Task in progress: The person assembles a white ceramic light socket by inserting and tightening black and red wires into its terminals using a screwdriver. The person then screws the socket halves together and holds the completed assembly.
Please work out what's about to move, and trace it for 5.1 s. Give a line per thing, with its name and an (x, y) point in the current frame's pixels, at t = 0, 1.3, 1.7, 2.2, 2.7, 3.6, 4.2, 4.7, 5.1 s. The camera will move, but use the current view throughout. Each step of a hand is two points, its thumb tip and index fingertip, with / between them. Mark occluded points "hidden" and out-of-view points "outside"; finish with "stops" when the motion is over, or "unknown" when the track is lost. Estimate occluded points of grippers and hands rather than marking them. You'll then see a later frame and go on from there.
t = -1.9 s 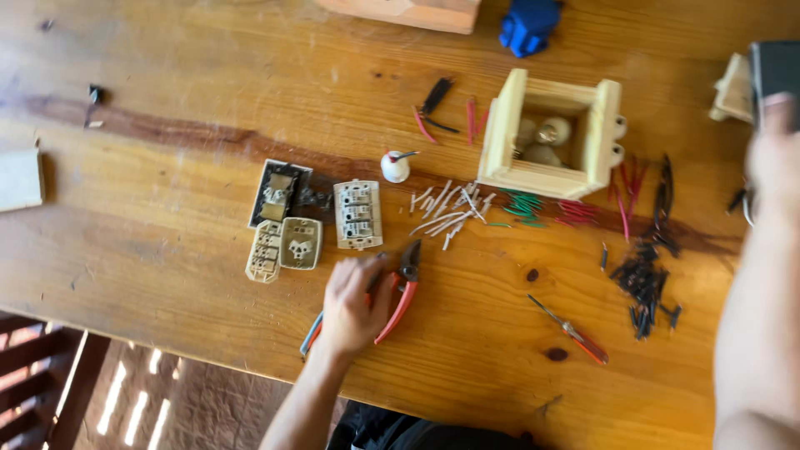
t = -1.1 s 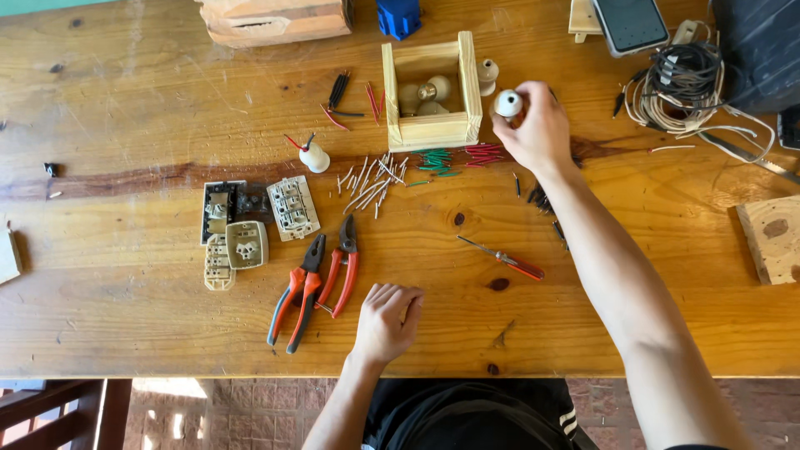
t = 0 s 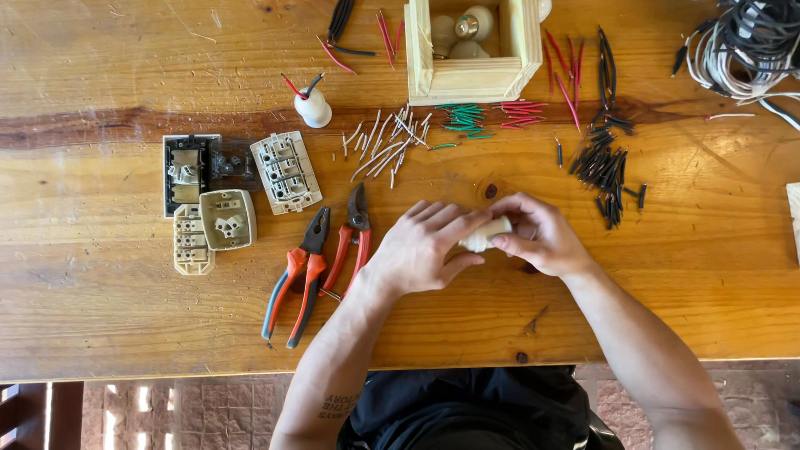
white domed socket cap: (475, 239) (450, 206) (456, 220) (473, 216) (490, 258) (479, 250) (463, 245) (493, 241) (491, 236)
white flared socket ring: (502, 228) (471, 196) (483, 211) (494, 206) (496, 205) (496, 205) hidden hidden hidden
white threaded socket collar: (489, 233) (455, 197) (464, 212) (474, 203) (479, 238) (475, 232) (466, 226) (497, 218) (495, 218)
left hand: (483, 254)/(485, 214) (454, 205)/(444, 185) (459, 205)/(445, 200) (471, 215)/(456, 182) (482, 237)/(473, 218) (464, 210)/(444, 238) (446, 198)/(436, 238) (490, 240)/(489, 194) (489, 238)/(488, 199)
right hand: (493, 244)/(490, 215) (492, 226)/(490, 209) (476, 222)/(476, 193) (489, 226)/(494, 185) (480, 250)/(477, 219) (469, 249)/(475, 217) (463, 239)/(467, 220) (484, 232)/(500, 203) (497, 219)/(489, 192)

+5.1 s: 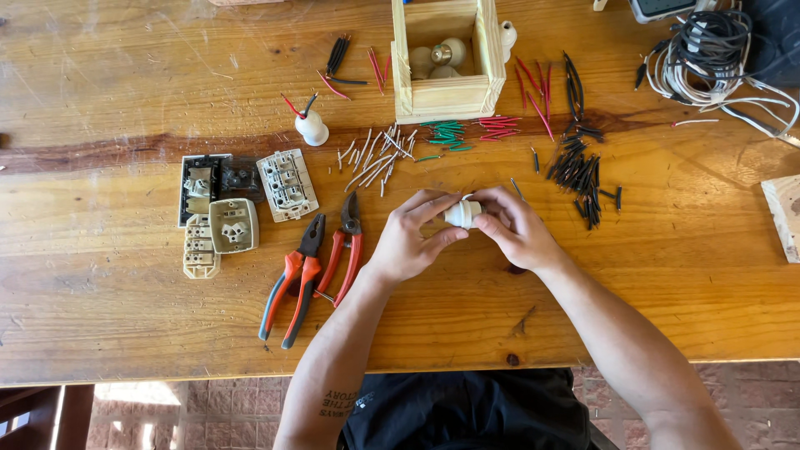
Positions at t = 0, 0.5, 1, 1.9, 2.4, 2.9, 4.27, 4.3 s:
white domed socket cap: (454, 214) (452, 213) (445, 205) (445, 208) (447, 214) (441, 213) (446, 199) (448, 200)
left hand: (465, 231)/(462, 195) (465, 230)/(458, 196) (457, 218)/(449, 194) (458, 215)/(447, 196) (459, 222)/(451, 203) (455, 215)/(449, 206) (455, 218)/(443, 185) (456, 219)/(444, 186)
right hand: (474, 215)/(467, 193) (467, 220)/(466, 192) (462, 225)/(469, 192) (464, 220)/(474, 192) (469, 217)/(464, 192) (462, 229)/(468, 198) (470, 214)/(467, 183) (467, 218)/(467, 187)

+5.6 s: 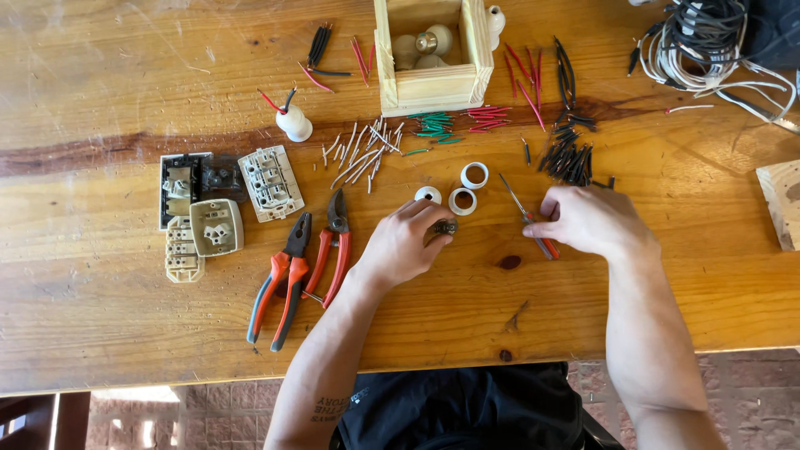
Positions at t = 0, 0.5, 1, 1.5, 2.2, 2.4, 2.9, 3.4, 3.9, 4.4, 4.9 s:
red-handled screwdriver: (529, 220) (517, 219) (505, 219) (502, 219) (515, 208) (518, 215) (513, 221) (510, 222) (505, 227) (504, 220) (508, 239)
right hand: (521, 231)/(550, 213) (527, 231)/(528, 217) (512, 232)/(512, 218) (503, 229)/(498, 216) (518, 221)/(517, 203) (518, 227)/(518, 208) (516, 235)/(511, 216) (515, 234)/(511, 217) (505, 234)/(502, 222) (504, 225)/(498, 213) (518, 209)/(519, 190)

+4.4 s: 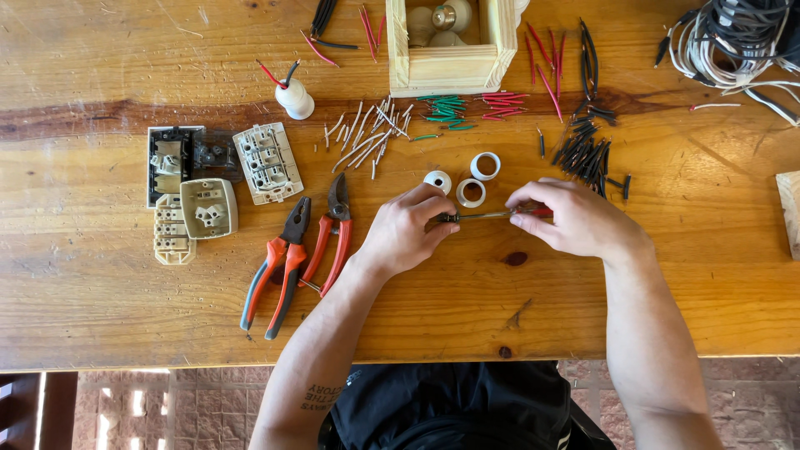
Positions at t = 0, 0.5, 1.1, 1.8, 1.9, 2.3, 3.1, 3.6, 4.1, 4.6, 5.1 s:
red-handled screwdriver: (515, 214) (519, 233) stops
short black wire: hidden hidden hidden hidden hidden (583, 55) (550, 107) (483, 177) (454, 210) (453, 212) (491, 192)
short red wire: (550, 95) (550, 95) (550, 95) (550, 95) (550, 95) (550, 95) (555, 96) (476, 162) (454, 199) (456, 201) (429, 187)
left hand: (452, 226)/(452, 214) (451, 233)/(452, 212) (455, 235)/(459, 214) (454, 238)/(459, 217) (457, 238)/(456, 218) (461, 239)/(456, 219) (456, 237)/(458, 217) (451, 221)/(449, 205) (450, 219)/(449, 213) (450, 222)/(450, 221) (422, 197)/(418, 191)
right hand: (516, 220)/(510, 206) (531, 203)/(533, 183) (560, 137)/(561, 125) (591, 96)/(592, 90) (597, 75)/(597, 70) (588, 69)/(599, 76) (554, 120)/(566, 134) (485, 185)/(486, 193) (447, 224)/(448, 229) (446, 227)/(448, 228) (473, 199)/(469, 196)

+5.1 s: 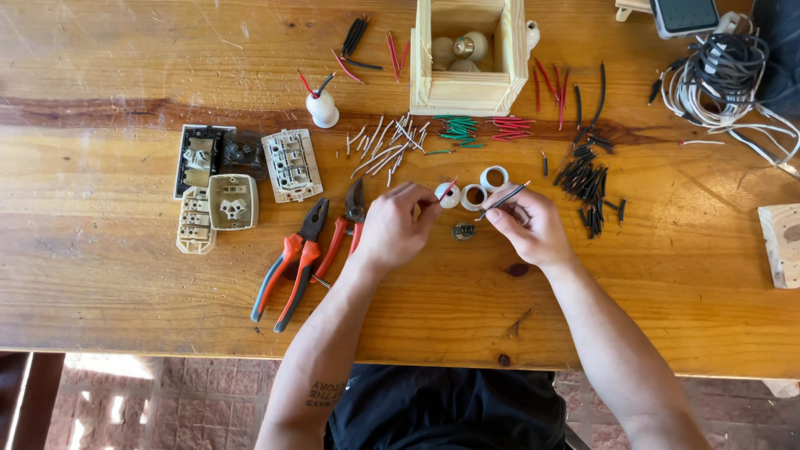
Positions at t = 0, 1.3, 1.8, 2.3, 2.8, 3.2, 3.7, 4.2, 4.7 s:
short black wire: (502, 200) (483, 209) (474, 210) (503, 187) (500, 208) (493, 206) (481, 219) stops
short red wire: (444, 194) hidden (445, 217) hidden hidden hidden hidden hidden hidden
left hand: (438, 202)/(434, 197) (454, 209)/(452, 208) (447, 208)/(443, 204) (464, 230)/(467, 198) (467, 237)/(468, 217) stops
right hand: (486, 206)/(482, 203) (487, 216)/(493, 204) (491, 219)/(489, 205) (506, 191)/(500, 183) (484, 218)/(478, 214) (478, 219)/(475, 215) (476, 226)/(473, 218) (476, 227)/(476, 220) (477, 234)/(478, 213)

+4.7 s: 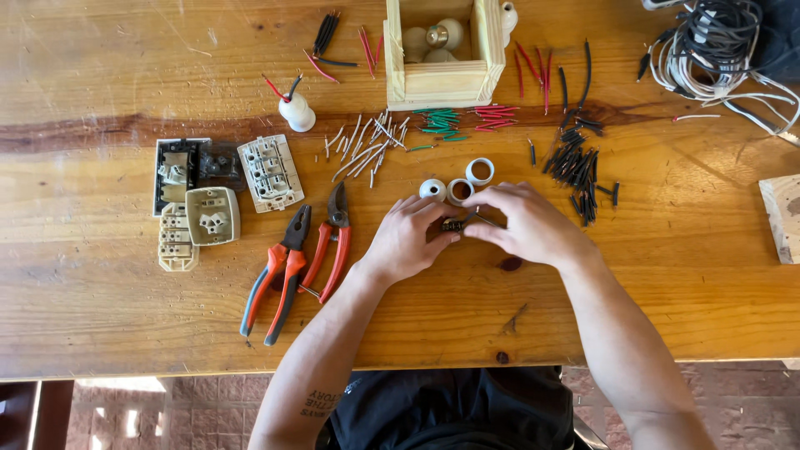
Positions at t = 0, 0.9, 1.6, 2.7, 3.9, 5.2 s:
red-handled screwdriver: hidden hidden (534, 217) (517, 224) stops
right hand: (465, 232)/(465, 210) (467, 230)/(469, 215) (542, 230)/(530, 213) (528, 236)/(524, 219) (518, 238)/(521, 224) (526, 240)/(525, 224)

